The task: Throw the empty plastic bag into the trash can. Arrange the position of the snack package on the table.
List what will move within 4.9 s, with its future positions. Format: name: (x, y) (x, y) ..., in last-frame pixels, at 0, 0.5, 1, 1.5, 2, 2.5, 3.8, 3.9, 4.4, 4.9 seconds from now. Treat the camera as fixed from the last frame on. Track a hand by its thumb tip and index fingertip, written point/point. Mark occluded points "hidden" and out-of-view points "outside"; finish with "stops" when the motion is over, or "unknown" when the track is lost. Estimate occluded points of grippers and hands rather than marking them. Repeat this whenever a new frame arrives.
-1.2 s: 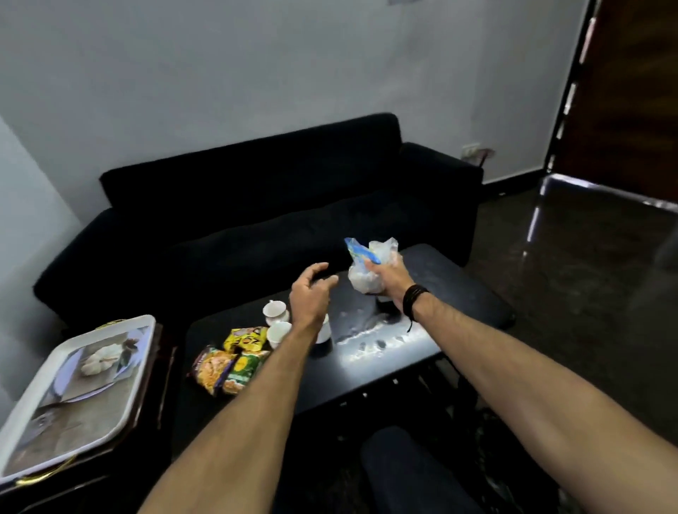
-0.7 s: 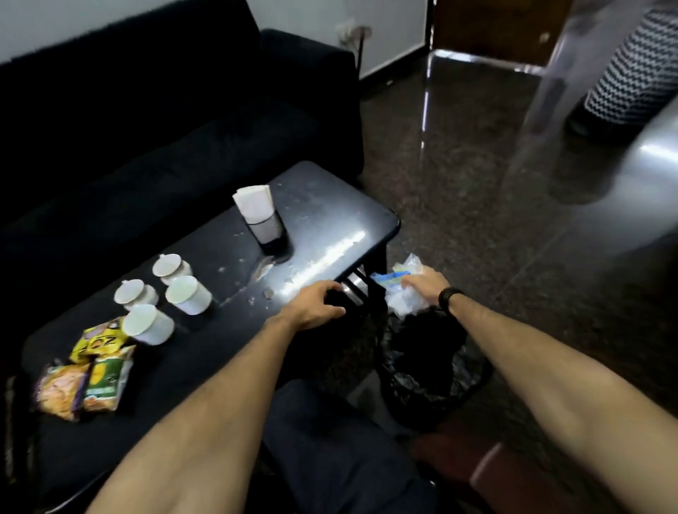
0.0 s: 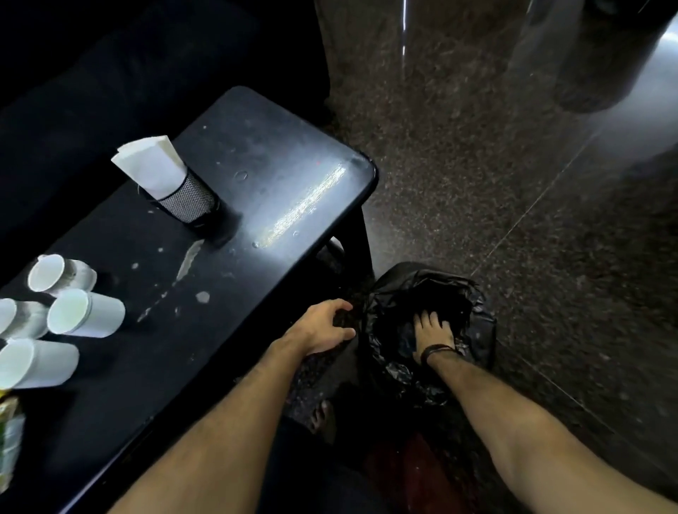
clear plastic bag with blue strip: (406, 337) (419, 367) hidden hidden hidden hidden hidden hidden hidden hidden
green snack packet: (7, 445) (7, 445) (7, 445) (7, 445) (7, 445) (7, 445) (1, 449) (1, 439) (1, 427) outside
left hand: (354, 331)/(351, 306) (330, 314)/(326, 286) (50, 398)/(35, 360) outside outside outside outside outside outside outside
right hand: (411, 345)/(421, 308) (405, 261)/(402, 231) (147, 287)/(137, 239) outside outside outside outside outside outside outside

